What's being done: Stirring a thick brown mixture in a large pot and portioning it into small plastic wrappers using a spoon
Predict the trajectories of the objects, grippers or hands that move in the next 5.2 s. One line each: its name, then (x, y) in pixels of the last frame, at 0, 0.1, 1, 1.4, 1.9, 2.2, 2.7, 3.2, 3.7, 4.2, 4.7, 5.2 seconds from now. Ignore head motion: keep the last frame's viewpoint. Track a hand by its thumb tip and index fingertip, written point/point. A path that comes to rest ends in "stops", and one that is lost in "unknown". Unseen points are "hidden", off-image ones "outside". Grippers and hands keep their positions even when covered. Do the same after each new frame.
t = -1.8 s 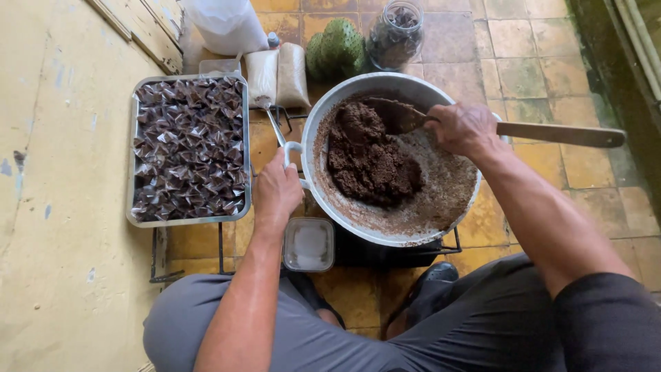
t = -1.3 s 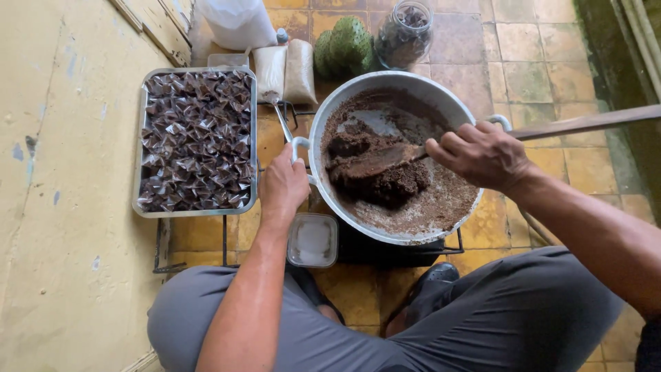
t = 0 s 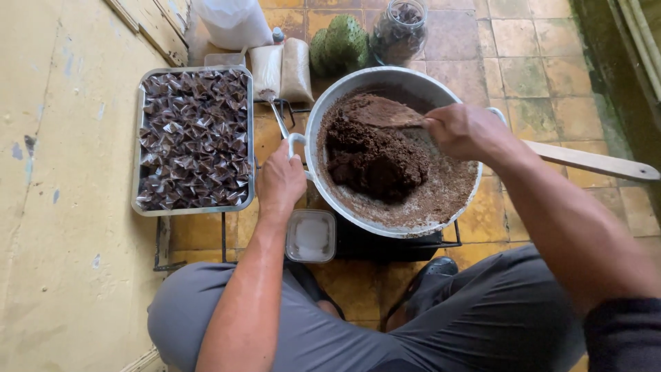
long wooden spatula: (525, 147) (498, 143) (534, 157) (615, 156) (643, 170) (570, 187) (511, 145) (510, 181) (567, 181) (599, 174) (585, 157) (545, 169)
right hand: (429, 125)/(428, 137) (406, 128)/(411, 141) (439, 153)/(455, 163) (495, 154)/(499, 159) (518, 156)/(540, 174) (488, 179)/(496, 183) (439, 130)/(449, 129) (446, 156)/(437, 142) (469, 152)/(488, 160) (480, 157)/(477, 153) (469, 138)/(486, 161) (448, 160)/(456, 156)

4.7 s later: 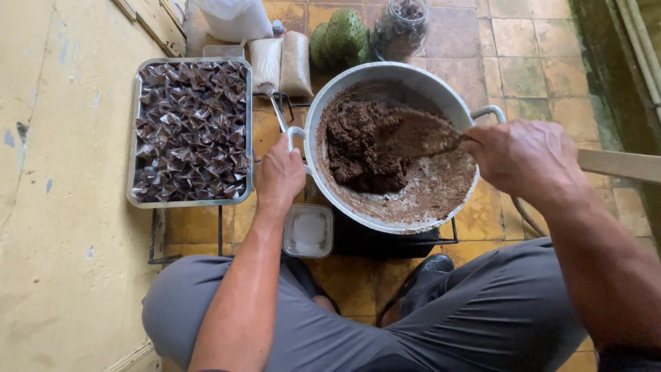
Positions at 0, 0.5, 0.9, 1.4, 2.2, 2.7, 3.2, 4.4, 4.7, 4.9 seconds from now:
long wooden spatula: (585, 159) (544, 171) (541, 259) (448, 228) (506, 168) (483, 173) (463, 153) (572, 147) (505, 131) (494, 105)
left hand: (296, 152)/(290, 135) (298, 155)/(293, 139) (300, 154)/(297, 142) (298, 155)/(292, 141) (302, 157)/(297, 146) (293, 152)/(298, 143) (295, 153)/(293, 142) (292, 154)/(294, 168) stops
right hand: (469, 138)/(486, 161) (447, 161)/(455, 157) (464, 226)/(461, 228) (394, 195)/(396, 193) (433, 146)/(438, 155) (412, 154)/(413, 152) (411, 136)/(413, 135) (498, 128)/(507, 138) (439, 126)/(440, 122) (427, 107)/(420, 103)

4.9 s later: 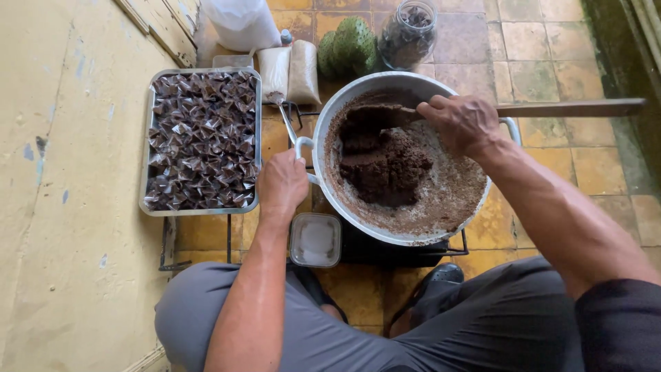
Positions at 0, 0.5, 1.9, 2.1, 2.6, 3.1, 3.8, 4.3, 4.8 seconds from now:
long wooden spatula: (506, 111) (536, 124) (577, 198) (561, 206) (629, 211) (627, 199) (572, 153) (565, 133) (510, 120)
left hand: (303, 163)/(303, 172) (303, 164)/(302, 172) (291, 141)/(270, 121) (316, 163)/(313, 159) (393, 294)/(376, 296) (387, 270)/(385, 281) (384, 282)/(374, 287) (431, 340)/(418, 336) (446, 357)/(440, 361)
right hand: (437, 113)/(430, 110) (462, 134)/(454, 136) (475, 165)/(486, 175) (471, 173)/(488, 189) (517, 158)/(522, 163) (527, 171)/(538, 173) (501, 146)/(501, 147) (495, 135)/(498, 125) (488, 100)/(490, 100)

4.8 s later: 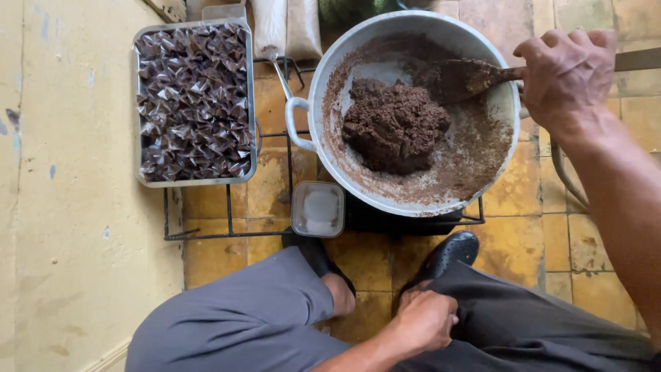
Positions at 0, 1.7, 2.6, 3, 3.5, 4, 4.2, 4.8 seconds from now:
long wooden spatula: (547, 70) (535, 89) stops
metal spoon: (282, 80) (290, 87) (289, 80) (277, 68) (205, 57) (389, 44) (477, 85) (657, 77)
left hand: (450, 323)/(444, 327) (199, 321)/(193, 290) (196, 322)/(198, 291) (183, 304)/(182, 280) (199, 282)/(203, 260) (314, 255)/(317, 248) (327, 214)/(329, 214) (324, 194)/(324, 198)
right hand: (522, 47)/(525, 47) (286, 103)/(295, 93) (289, 111)/(293, 100) (264, 107)/(280, 90) (223, 116)/(219, 92) (436, 74)/(418, 74) (546, 119)/(530, 114) outside

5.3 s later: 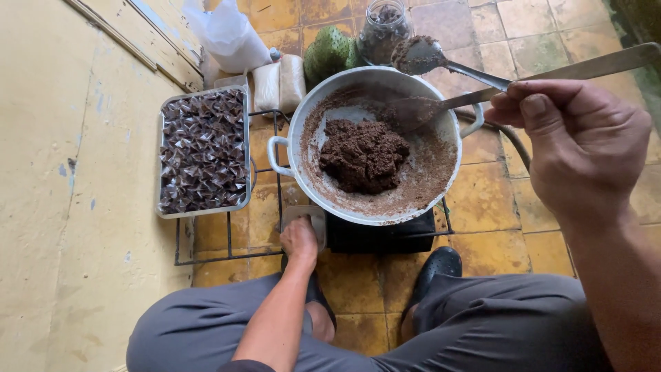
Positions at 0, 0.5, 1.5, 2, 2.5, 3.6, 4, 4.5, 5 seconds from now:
metal spoon: (467, 70) (443, 88) (456, 121) (442, 144) (423, 167) (405, 170) (418, 172) (422, 155) (398, 168)
small clear plastic wrapper: hidden (291, 233) (303, 160) (299, 161) (306, 150) (312, 156) (320, 160) (331, 172) (347, 179)
left hand: (301, 228)/(308, 234) (287, 231)/(288, 235) (287, 153)/(288, 149) (283, 149)/(285, 151) (289, 153)/(290, 155) (303, 163)/(303, 165) (309, 166)/(306, 167) (321, 174)/(313, 166) (336, 176)/(332, 168)
right hand: (522, 101)/(518, 93) (497, 94)/(496, 77) (503, 114)/(502, 112) (455, 139)/(448, 145) (436, 171)/(429, 168) (420, 174)/(411, 173) (442, 164)/(431, 165) (455, 153)/(447, 150) (432, 170)/(425, 163)

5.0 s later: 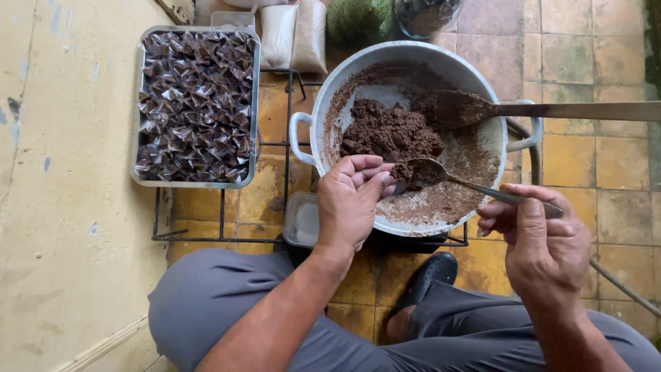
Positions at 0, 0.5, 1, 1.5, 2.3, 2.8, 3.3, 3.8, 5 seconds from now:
metal spoon: (473, 186) (473, 188) (454, 194) (450, 202) (449, 203) (480, 213) (466, 202) (464, 192) (468, 194)
left hand: (386, 175)/(380, 163) (379, 174)/(384, 161) (374, 172)/(381, 159) (373, 172)/(378, 159) (376, 173)/(380, 162) (378, 174)/(384, 163) (381, 175)/(387, 167) (380, 176)/(385, 164) (375, 171)/(378, 157)
right hand: (524, 202)/(511, 189) (519, 206)/(508, 191) (490, 227)/(488, 214) (481, 239)/(475, 234) (491, 235)/(477, 232) (532, 230)/(517, 235) (517, 231)/(502, 228) (512, 229)/(505, 223) (512, 233)/(510, 230)

